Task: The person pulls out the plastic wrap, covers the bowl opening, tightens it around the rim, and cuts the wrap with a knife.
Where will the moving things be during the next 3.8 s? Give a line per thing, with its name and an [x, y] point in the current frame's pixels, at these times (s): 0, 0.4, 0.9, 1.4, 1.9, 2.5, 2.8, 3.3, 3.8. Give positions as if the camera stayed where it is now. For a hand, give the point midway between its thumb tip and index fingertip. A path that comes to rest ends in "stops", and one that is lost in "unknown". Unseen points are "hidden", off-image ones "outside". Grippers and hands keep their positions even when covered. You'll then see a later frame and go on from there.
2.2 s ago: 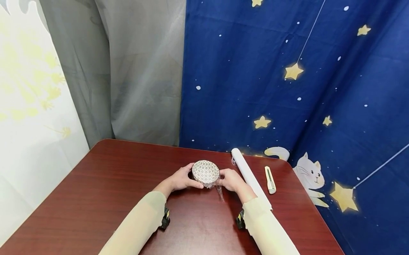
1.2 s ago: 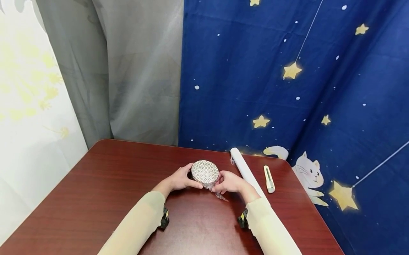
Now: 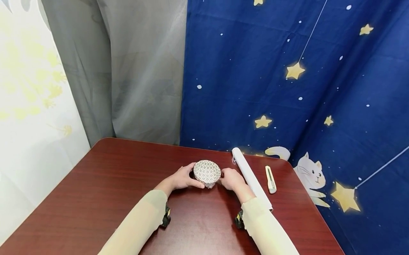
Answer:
right hand: [216, 181] [216, 179] [207, 185] [206, 184] [210, 182] stops

